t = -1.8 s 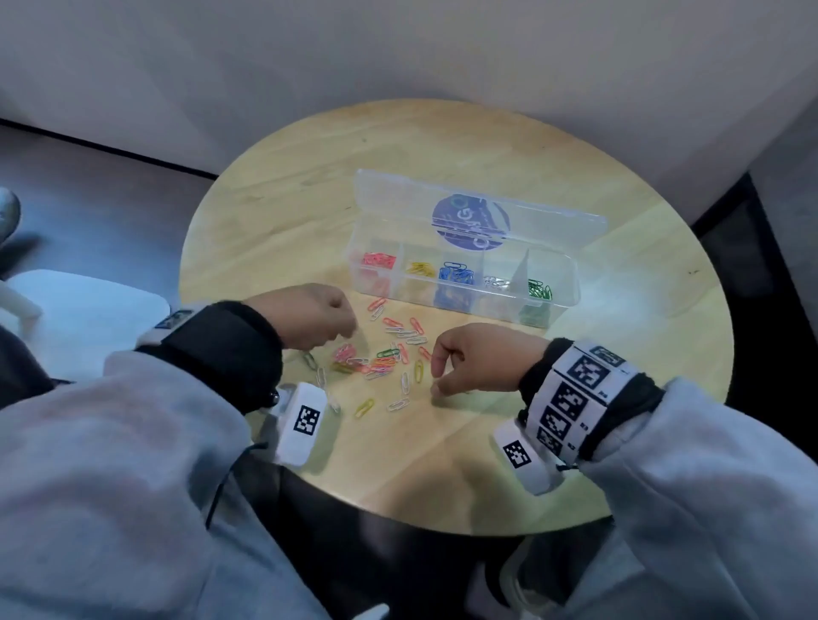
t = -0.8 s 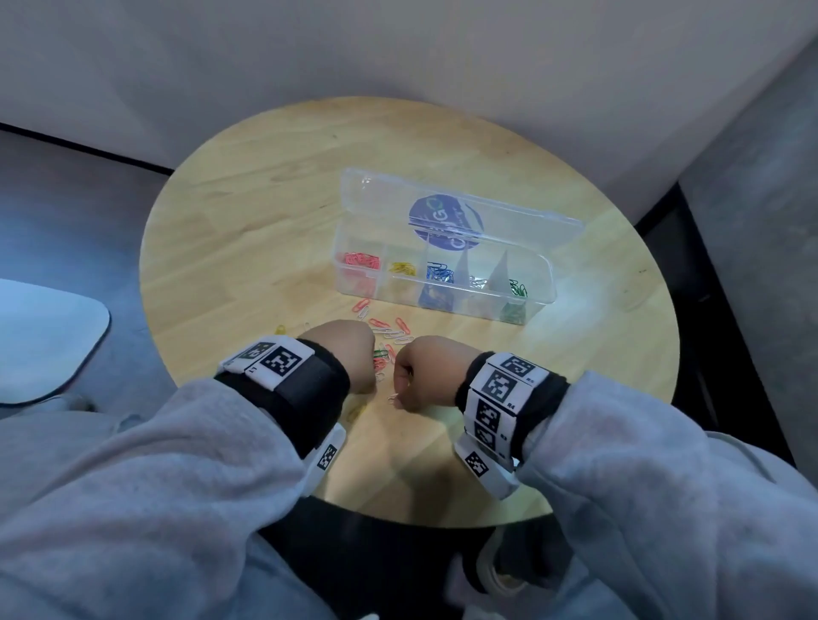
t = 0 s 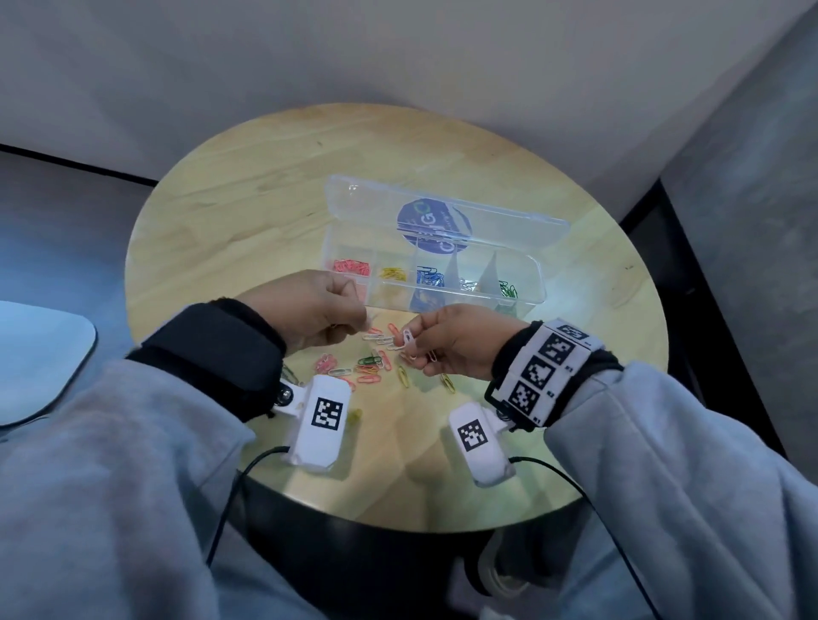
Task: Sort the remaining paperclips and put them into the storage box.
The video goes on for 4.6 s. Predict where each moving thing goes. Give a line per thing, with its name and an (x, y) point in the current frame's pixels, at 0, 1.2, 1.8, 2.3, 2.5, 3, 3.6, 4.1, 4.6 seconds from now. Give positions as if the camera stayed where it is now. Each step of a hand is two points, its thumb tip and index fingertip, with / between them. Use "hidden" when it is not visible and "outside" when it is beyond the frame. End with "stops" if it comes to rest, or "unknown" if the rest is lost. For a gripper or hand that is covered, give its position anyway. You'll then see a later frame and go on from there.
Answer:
bunch of white paperclips: hidden hidden hidden hidden hidden hidden (264, 307) (300, 393) (299, 374)
bunch of white paperclips: (408, 340) hidden hidden (405, 342) (411, 332) (407, 340) hidden hidden (377, 372)
left hand: (364, 328)/(347, 313) (337, 367)/(343, 359) (349, 379)/(333, 366) (346, 380)/(335, 370) (343, 383)/(331, 376) (325, 328)/(308, 317) (301, 284)/(294, 299) (286, 388)/(310, 384) (268, 411)/(260, 405)
right hand: (408, 352)/(401, 344) (400, 341)/(392, 335) (386, 347)/(385, 342) (395, 360)/(404, 356) (403, 350)/(400, 343) (387, 330)/(386, 332) (375, 339)/(369, 337) (380, 360)/(380, 352) (362, 364)/(353, 378)

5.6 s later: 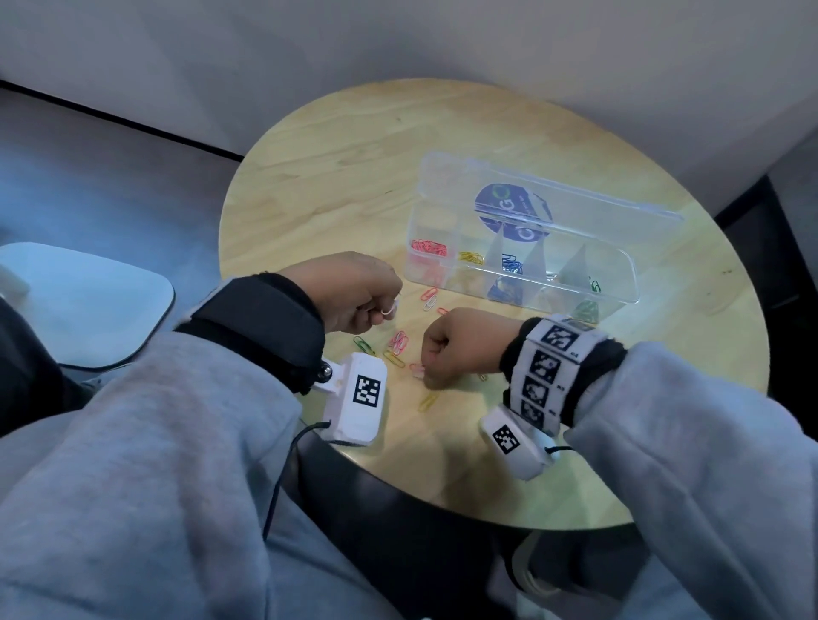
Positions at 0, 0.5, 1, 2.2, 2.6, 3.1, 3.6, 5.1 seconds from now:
bunch of white paperclips: (387, 309) (382, 292) hidden hidden (370, 276) hidden hidden hidden
bunch of white paperclips: (480, 333) (491, 322) (497, 326) (491, 329) (483, 317) hidden hidden hidden
left hand: (375, 302)/(377, 296) (379, 293)/(402, 284) (398, 289)/(403, 290) (391, 337)/(382, 339) (371, 272)/(367, 263) (383, 279)/(382, 289) (366, 317)/(381, 316) (410, 348)/(395, 337)
right hand: (427, 375)/(434, 373) (478, 328)/(471, 315) (480, 317)/(482, 314) (472, 330)/(477, 315) (459, 308)/(457, 318) (445, 313)/(429, 301) (447, 322)/(446, 324) (444, 357)/(457, 351)

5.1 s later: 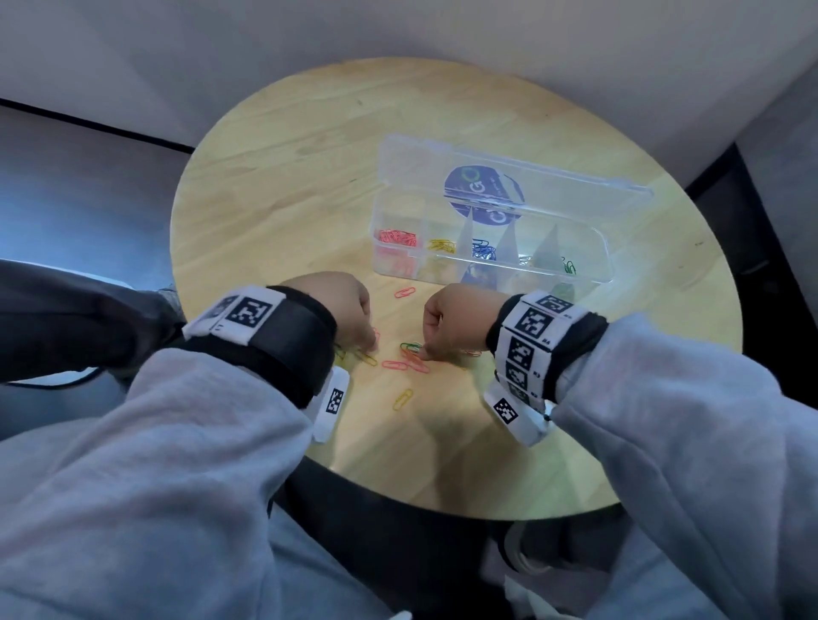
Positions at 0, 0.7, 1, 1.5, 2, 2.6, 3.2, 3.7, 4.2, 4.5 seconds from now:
bunch of white paperclips: hidden hidden hidden hidden (391, 283) (463, 270) (552, 220) hidden hidden hidden
bunch of white paperclips: hidden hidden hidden hidden (482, 322) (575, 283) (556, 271) (541, 261) stops
green paperclip: (412, 348) (424, 365) (436, 368) stops
left hand: (382, 345)/(365, 334) (372, 338)/(379, 329) (372, 345)/(371, 339) (369, 347)/(371, 350) (407, 267)/(411, 263) (468, 259)/(479, 249) (575, 197)/(580, 201) (478, 299)/(484, 304) (457, 355)/(466, 351) (452, 357)/(462, 359)
right hand: (419, 352)/(432, 345) (423, 362)/(440, 355) (437, 357)/(446, 352) (447, 361)/(451, 347) (470, 312)/(476, 308) (581, 263)/(559, 258) (599, 227)/(584, 218) (534, 334)/(530, 336) (511, 370)/(507, 370) (533, 371)/(531, 370)

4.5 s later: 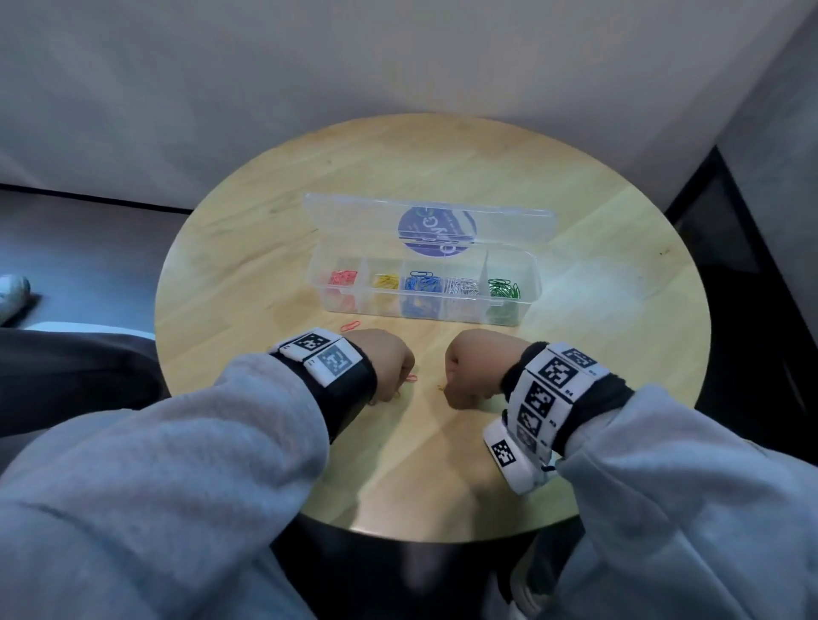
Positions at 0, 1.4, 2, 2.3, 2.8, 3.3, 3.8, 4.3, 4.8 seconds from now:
bunch of yellow paperclips: hidden hidden hidden (373, 368) (388, 361) (389, 350) (388, 357) (385, 377) hidden
left hand: (382, 383)/(394, 385) (301, 381)/(290, 383) (288, 395)/(278, 393) (288, 379)/(276, 380) (267, 339)/(280, 340) (294, 380)/(278, 375) (304, 391)/(301, 381) (308, 377)/(310, 379) (308, 394)/(312, 388)
right hand: (461, 394)/(460, 393) (347, 398)/(344, 380) (372, 360)/(367, 370) (368, 361)/(365, 358) (381, 352)/(379, 351) (389, 342)/(382, 354) (392, 346)/(369, 350) (368, 366)/(360, 374) (339, 433)/(333, 425)

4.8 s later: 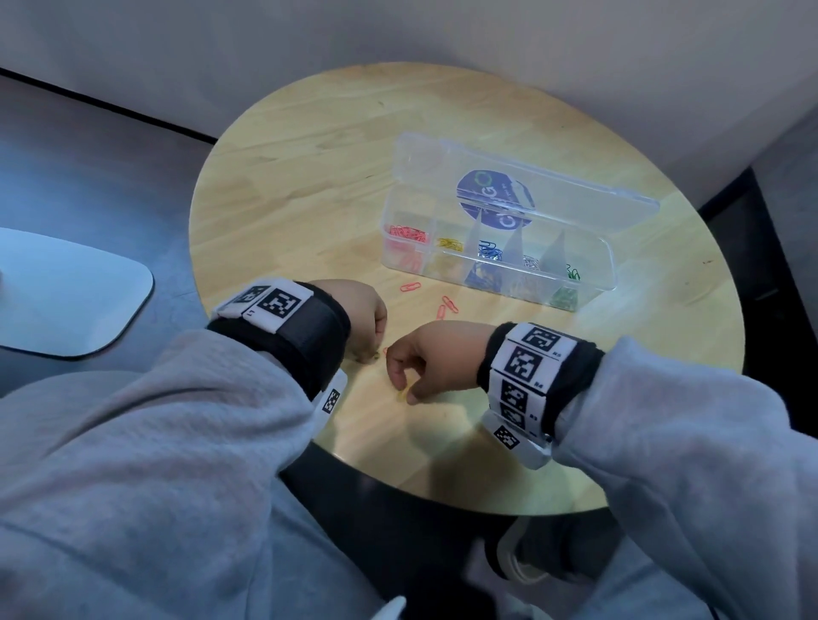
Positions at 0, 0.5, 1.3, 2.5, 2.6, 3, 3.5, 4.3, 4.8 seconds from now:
bunch of yellow paperclips: hidden hidden (493, 250) (457, 240) (454, 239) hidden hidden hidden hidden
green paperclip: (356, 334) (356, 334) (356, 334) (356, 334) (356, 334) (356, 334) (362, 341) (387, 306) (398, 304)
green paperclip: (434, 361) (434, 361) (434, 361) (434, 361) (434, 361) (435, 360) (437, 359) (439, 357) (446, 343)
left hand: (372, 352)/(377, 346) (384, 290)/(382, 291) (342, 294)/(312, 295) (469, 180)/(465, 183) (460, 175)/(467, 178) (350, 289)/(335, 292) (356, 345)/(353, 334) (376, 309)/(381, 307) (390, 309)/(392, 304)
right hand: (406, 396)/(398, 388) (439, 349)/(446, 345) (483, 236)/(469, 231) (507, 243)/(482, 221) (501, 246)/(483, 234) (440, 353)/(434, 348) (430, 368)/(427, 352) (441, 360)/(446, 342) (456, 357)/(457, 345)

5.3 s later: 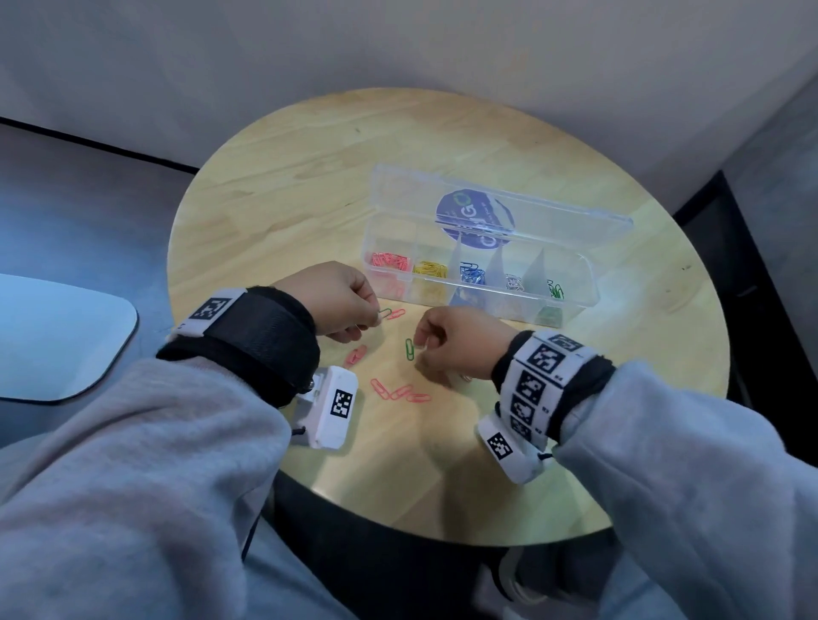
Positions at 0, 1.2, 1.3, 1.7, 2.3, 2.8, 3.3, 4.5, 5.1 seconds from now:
left hand: (379, 316)/(378, 317) (371, 306)/(369, 305) (354, 334)/(352, 329) (346, 362)/(343, 360) (383, 401)/(369, 356) (390, 379)/(383, 372) (386, 370)/(392, 370) (376, 401)/(385, 385) (386, 388)/(384, 386)
right hand: (420, 359)/(418, 346) (515, 277)/(507, 264) (563, 267)/(549, 263) (540, 263)/(528, 259) (439, 379)/(459, 363) (457, 380)/(452, 376) (449, 385)/(441, 381) (413, 402)/(405, 379) (425, 393)/(421, 390)

